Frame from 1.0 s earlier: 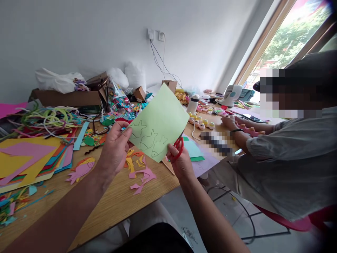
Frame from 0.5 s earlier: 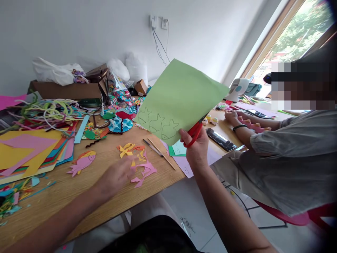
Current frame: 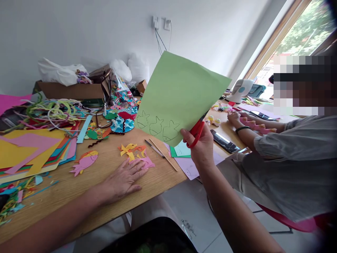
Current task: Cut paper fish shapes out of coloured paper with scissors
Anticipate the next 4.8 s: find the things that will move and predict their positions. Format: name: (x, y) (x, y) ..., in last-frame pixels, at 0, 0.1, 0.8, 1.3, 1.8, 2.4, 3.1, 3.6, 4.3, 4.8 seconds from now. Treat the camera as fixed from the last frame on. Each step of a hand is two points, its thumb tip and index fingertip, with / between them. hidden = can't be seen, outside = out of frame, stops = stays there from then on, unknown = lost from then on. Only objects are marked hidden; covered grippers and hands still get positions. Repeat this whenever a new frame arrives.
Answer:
light green paper sheet with fish drawings: (179, 97) (177, 97) (155, 108) (133, 118) (107, 135) (116, 145) (125, 137) (120, 124) (117, 108) (124, 107)
red-handled scissors: (197, 131) (195, 130) (185, 133) (165, 143) (175, 144) (166, 147) (172, 149) (176, 145) (139, 176) (139, 169)
pink paper scrap: (145, 164) (142, 159) (138, 160) stops
left hand: (142, 186)/(149, 169) (141, 180)/(147, 165) (103, 138)/(127, 137) (140, 147)/(131, 129) (124, 155)/(119, 134) (112, 167)/(113, 146) (111, 150)/(114, 147) (99, 140)/(96, 128) (103, 126)/(95, 108) (108, 126)/(101, 109)
right hand: (180, 129)/(190, 131) (179, 130)/(188, 130) (170, 139)/(176, 135) (149, 146)/(155, 144) (160, 143)/(164, 142) (161, 142)/(156, 149) (160, 149)/(164, 149) (164, 143)/(167, 144) (132, 173)/(136, 179) (129, 162)/(130, 169)

